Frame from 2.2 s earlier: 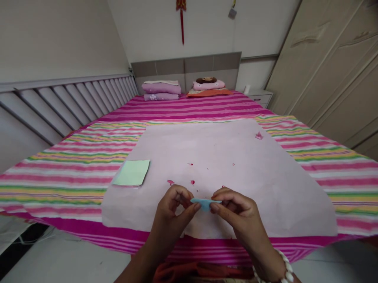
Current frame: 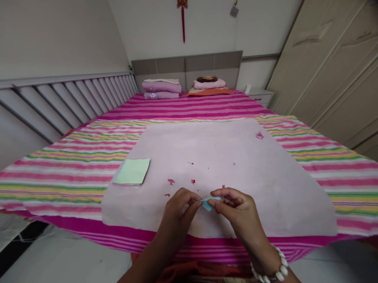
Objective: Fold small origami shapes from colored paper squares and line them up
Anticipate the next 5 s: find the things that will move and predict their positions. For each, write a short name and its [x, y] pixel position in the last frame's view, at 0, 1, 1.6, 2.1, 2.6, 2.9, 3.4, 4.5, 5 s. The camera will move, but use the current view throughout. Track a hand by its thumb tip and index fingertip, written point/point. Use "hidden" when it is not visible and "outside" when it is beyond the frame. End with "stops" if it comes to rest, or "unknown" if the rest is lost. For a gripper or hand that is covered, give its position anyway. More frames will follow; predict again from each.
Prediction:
left hand: [199, 201]/[202, 204] [202, 202]/[205, 207] [204, 201]/[200, 207] [206, 196]/[207, 201] [202, 196]/[207, 198] [202, 197]/[201, 197] [202, 197]/[201, 195] [201, 206]/[205, 200] [209, 202]/[210, 198]
right hand: [209, 201]/[211, 195] [207, 202]/[207, 209] [211, 200]/[214, 207] [211, 194]/[216, 200] [214, 192]/[214, 201] [210, 196]/[212, 202] [207, 199]/[206, 196] [215, 200]/[207, 199] [215, 201]/[208, 203]

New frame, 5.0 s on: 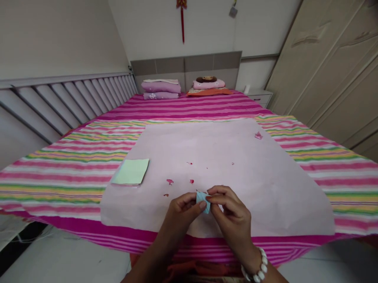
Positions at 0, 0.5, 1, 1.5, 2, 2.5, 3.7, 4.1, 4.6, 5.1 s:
light blue origami paper: [203, 200] [202, 201] [202, 204] [201, 198] [204, 202] [204, 204] [205, 206] [203, 204] [205, 209] [204, 215]
left hand: [207, 202]/[208, 198] [204, 204]/[208, 201] [201, 200]/[202, 205] [197, 193]/[199, 198] [202, 202]/[199, 194] [206, 204]/[201, 204] [205, 206]/[205, 208] [206, 209]/[200, 207] [203, 209]/[203, 206] [203, 210]/[202, 210]
right hand: [212, 201]/[206, 202] [206, 205]/[206, 197] [200, 209]/[203, 200] [204, 199]/[206, 184] [207, 197]/[209, 193] [205, 206]/[207, 201] [209, 210]/[211, 210] [207, 210]/[205, 209] stops

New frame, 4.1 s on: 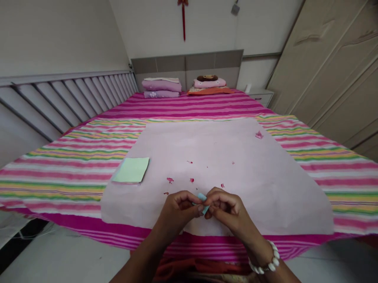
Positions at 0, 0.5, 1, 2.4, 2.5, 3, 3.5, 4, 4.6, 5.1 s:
light blue origami paper: [203, 203] [205, 207] [204, 213] [203, 207] [202, 206] [203, 202] [203, 200] [207, 204] [203, 202] [204, 201]
left hand: [206, 207]/[200, 205] [204, 207]/[203, 205] [203, 208]/[202, 208] [206, 211]/[194, 206] [206, 210]/[194, 206] [202, 201]/[194, 201] [199, 198]/[197, 199] [205, 198]/[204, 201] [204, 198]/[203, 199] [206, 202]/[204, 201]
right hand: [207, 208]/[206, 207] [207, 207]/[208, 207] [206, 207]/[207, 208] [202, 214]/[210, 204] [203, 211]/[209, 201] [207, 199]/[209, 189] [209, 198]/[205, 191] [206, 200]/[208, 203] [204, 203]/[205, 201] [207, 202]/[210, 203]

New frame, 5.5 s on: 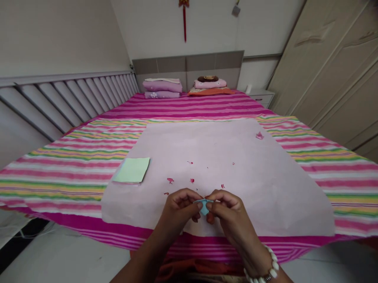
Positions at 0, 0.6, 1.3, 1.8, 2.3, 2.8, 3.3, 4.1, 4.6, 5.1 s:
light blue origami paper: [204, 207] [205, 209] [202, 205] [203, 195] [206, 181] [204, 171] [204, 166] [201, 167] stops
left hand: [204, 203]/[202, 202] [204, 205]/[199, 204] [203, 202]/[200, 208] [200, 187]/[199, 196] [204, 183]/[203, 181] [204, 170]/[204, 168] [204, 163]/[207, 164] [198, 164]/[201, 164] [194, 165]/[197, 164] [195, 170]/[198, 169]
right hand: [207, 203]/[208, 202] [207, 207]/[205, 208] [205, 204]/[207, 206] [206, 190]/[207, 190] [211, 175]/[208, 178] [207, 168]/[207, 169] [207, 162]/[206, 165] [207, 165]/[205, 167] [206, 166]/[203, 167] [205, 168]/[201, 168]

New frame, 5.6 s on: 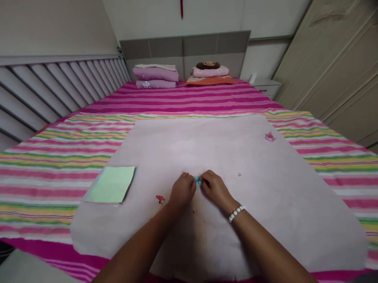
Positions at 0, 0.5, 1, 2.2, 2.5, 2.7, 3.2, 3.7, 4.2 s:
left hand: [194, 181]/[195, 185] [193, 180]/[195, 182] [194, 180]/[195, 182] [187, 180]/[191, 174] [191, 181]/[194, 182] [192, 182]/[196, 181] [190, 180]/[193, 178] [190, 179]/[198, 180] [188, 184]/[198, 185]
right hand: [204, 182]/[199, 184] [201, 180]/[198, 183] [202, 181]/[199, 182] [200, 188]/[197, 192] stops

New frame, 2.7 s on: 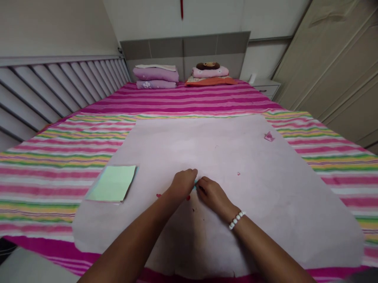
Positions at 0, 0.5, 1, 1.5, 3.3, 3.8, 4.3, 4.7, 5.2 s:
light blue origami paper: [195, 185] [195, 183] [196, 183] [196, 183] [259, 135] [258, 135] [249, 135] [216, 166] [213, 172]
right hand: [200, 187]/[197, 191] [200, 187]/[197, 191] [201, 187]/[198, 190] [202, 188]/[198, 191] [268, 134]/[270, 131] [261, 136]/[263, 133] [251, 137]/[250, 136] [223, 168]/[221, 171] [219, 174]/[217, 178]

